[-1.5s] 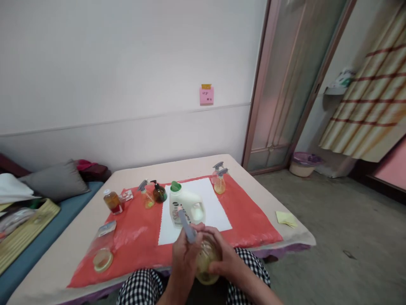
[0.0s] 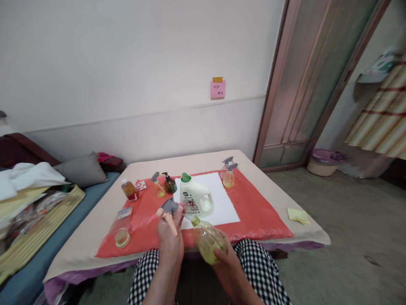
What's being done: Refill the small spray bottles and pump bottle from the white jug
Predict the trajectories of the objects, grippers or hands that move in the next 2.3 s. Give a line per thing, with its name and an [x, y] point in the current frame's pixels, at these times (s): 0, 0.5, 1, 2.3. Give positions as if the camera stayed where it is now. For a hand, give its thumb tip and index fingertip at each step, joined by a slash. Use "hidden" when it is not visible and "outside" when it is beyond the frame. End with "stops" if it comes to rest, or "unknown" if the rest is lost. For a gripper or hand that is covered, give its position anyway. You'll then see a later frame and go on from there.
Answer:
clear yellow spray bottle body: [209, 241] [214, 197] [202, 176] [195, 170]
grey spray head with tube: [170, 209] [123, 218] [135, 217] [137, 217]
left hand: [182, 207]/[177, 206] [136, 208]/[134, 207] [146, 212]/[144, 209] [153, 215]/[146, 214]
right hand: [216, 250]/[214, 230] [216, 198]/[219, 190] [202, 177]/[205, 166] [202, 177]/[189, 162]

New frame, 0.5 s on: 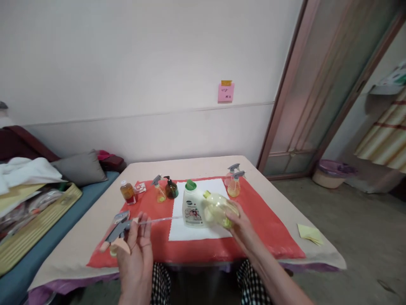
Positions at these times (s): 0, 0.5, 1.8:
clear yellow spray bottle body: [221, 210] [208, 185] [201, 178]
grey spray head with tube: [119, 230] [132, 228] [134, 228]
left hand: [135, 219]/[132, 218] [145, 223]/[143, 219] [153, 228]/[146, 225]
right hand: [225, 212]/[228, 202] [209, 186]/[212, 174] [208, 187]/[195, 169]

